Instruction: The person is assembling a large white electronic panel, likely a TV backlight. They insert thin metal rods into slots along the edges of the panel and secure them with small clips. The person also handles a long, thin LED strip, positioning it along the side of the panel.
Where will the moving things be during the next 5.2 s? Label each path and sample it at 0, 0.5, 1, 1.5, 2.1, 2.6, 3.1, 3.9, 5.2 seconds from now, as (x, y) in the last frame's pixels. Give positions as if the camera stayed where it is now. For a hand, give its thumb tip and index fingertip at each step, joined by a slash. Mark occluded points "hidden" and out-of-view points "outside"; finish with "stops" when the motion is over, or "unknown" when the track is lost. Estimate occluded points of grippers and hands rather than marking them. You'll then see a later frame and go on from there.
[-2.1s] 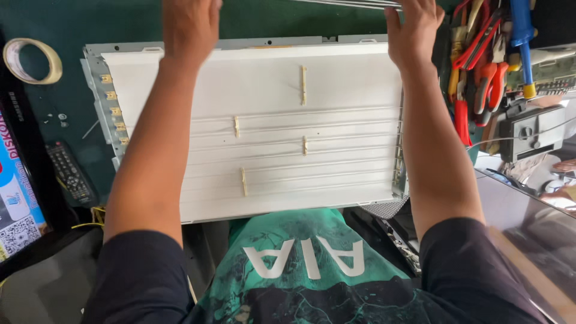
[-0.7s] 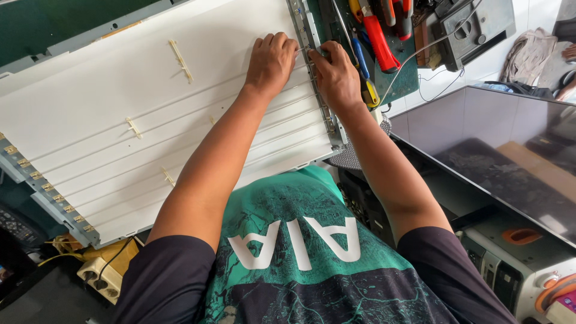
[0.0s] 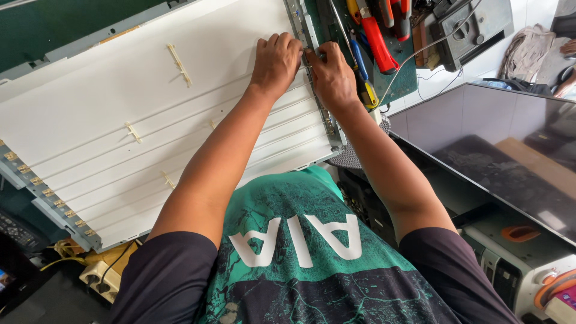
thin white backlight tube: (176, 109) (176, 109) (176, 109) (171, 105) (171, 105) (172, 104) (147, 117) (154, 115) (23, 112)
left hand: (297, 50)/(296, 53) (297, 46)/(294, 52) (298, 47)/(295, 48) (300, 49)/(298, 50) (300, 41)/(298, 40) (266, 61)/(273, 50) (250, 72)/(248, 56) (134, 115)/(131, 121) outside/(2, 117)
right hand: (316, 61)/(309, 52) (312, 64)/(312, 54) (311, 64)/(311, 56) (310, 63)/(310, 57) (314, 66)/(310, 58) (306, 68)/(307, 62) (267, 68)/(264, 68) (265, 68)/(262, 66) (228, 60)/(224, 59)

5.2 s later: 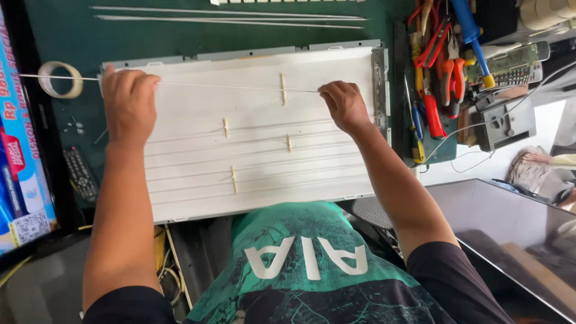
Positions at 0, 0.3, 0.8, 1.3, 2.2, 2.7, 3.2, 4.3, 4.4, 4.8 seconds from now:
thin white backlight tube: (171, 84) (175, 9) (257, 22) (242, 20) stops
left hand: (155, 81)/(158, 82) (152, 56)/(153, 41) (188, 156)/(190, 151) (136, 162)/(117, 155) (130, 140)/(132, 144) (201, 112)/(197, 103) (354, 107)/(356, 101) (370, 102)/(365, 102) stops
right hand: (323, 92)/(320, 91) (334, 38)/(330, 37) (326, 13)/(324, 13) (387, 85)/(390, 77) (393, 114)/(394, 110) (394, 119)/(400, 111) (387, 115)/(384, 107) (383, 117)/(377, 106) stops

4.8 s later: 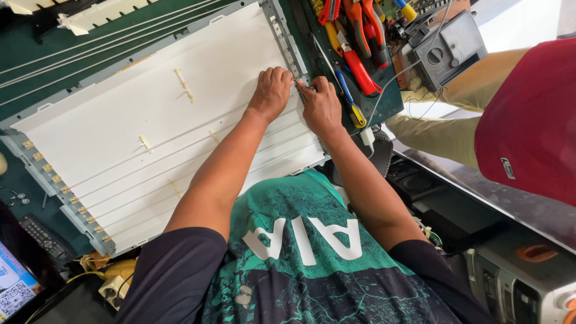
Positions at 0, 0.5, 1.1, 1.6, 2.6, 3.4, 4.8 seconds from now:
thin white backlight tube: (183, 134) (184, 131) (184, 131) (176, 133) (180, 133) (186, 127) (99, 39)
left hand: (292, 80)/(287, 82) (295, 80)/(290, 80) (282, 79)/(284, 71) (268, 91)/(265, 75) (155, 162)/(147, 151) (119, 165)/(119, 157) (111, 215)/(105, 206)
right hand: (305, 90)/(298, 83) (305, 88)/(299, 82) (308, 98)/(304, 84) (280, 86)/(277, 80) (278, 90)/(274, 88) (280, 86)/(282, 87) outside

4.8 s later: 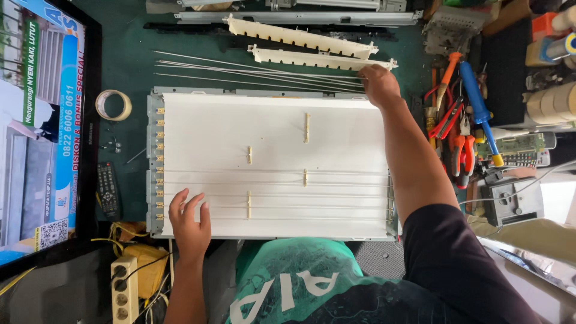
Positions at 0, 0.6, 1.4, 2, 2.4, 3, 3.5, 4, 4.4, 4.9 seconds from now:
thin white backlight tube: (261, 70) (274, 73) (274, 63) hidden hidden hidden hidden hidden hidden hidden
left hand: (207, 204)/(204, 194) (266, 85)/(269, 73) (283, 66)/(278, 61) (347, 172)/(350, 169) (377, 177)/(380, 169) (384, 177)/(384, 173) stops
right hand: (365, 78)/(360, 74) (406, 175)/(404, 172) (403, 235)/(405, 232) (406, 208)/(409, 205) (403, 191)/(406, 185) stops

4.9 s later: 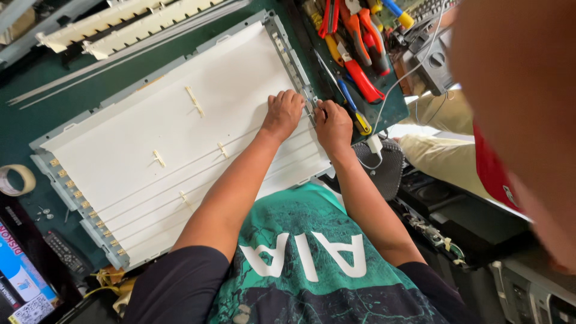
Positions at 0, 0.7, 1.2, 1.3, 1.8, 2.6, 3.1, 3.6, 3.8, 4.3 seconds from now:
thin white backlight tube: (200, 158) (200, 158) (200, 158) (200, 158) (200, 158) (200, 158) (199, 151) (200, 152) (196, 152) (188, 155)
left hand: (302, 105)/(298, 105) (302, 102)/(298, 102) (302, 101)/(298, 99) (301, 101)/(298, 98) (303, 97)/(299, 96) (303, 100)/(300, 97) (300, 92)/(297, 92) (285, 105)/(287, 95) (276, 110)/(275, 99) (230, 123)/(229, 117)
right hand: (316, 108)/(321, 108) (316, 105)/(321, 105) (316, 104)/(321, 103) (316, 104)/(321, 102) (316, 101)/(321, 104) (317, 102)/(321, 102) (317, 103)/(321, 102) (316, 104)/(321, 100) (301, 104)/(304, 92) (277, 109)/(277, 105)

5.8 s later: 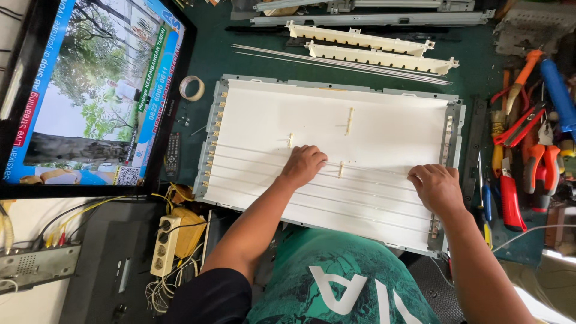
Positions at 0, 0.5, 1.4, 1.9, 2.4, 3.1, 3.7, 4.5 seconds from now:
thin white backlight tube: (315, 163) (315, 166) (309, 124) (313, 62) (318, 68) stops
left hand: (324, 165)/(325, 160) (255, 152)/(251, 145) (298, 123)/(306, 119) (319, 64)/(324, 62) (333, 117)/(338, 115) (368, 180)/(373, 178) (421, 188)/(422, 184) (426, 183)/(424, 180)
right hand: (414, 178)/(412, 175) (415, 185)/(416, 183) (445, 183)/(457, 170) (408, 309)/(411, 303) (394, 291)/(396, 285) (443, 207)/(446, 204) (442, 200)/(452, 195) (443, 199)/(448, 197)

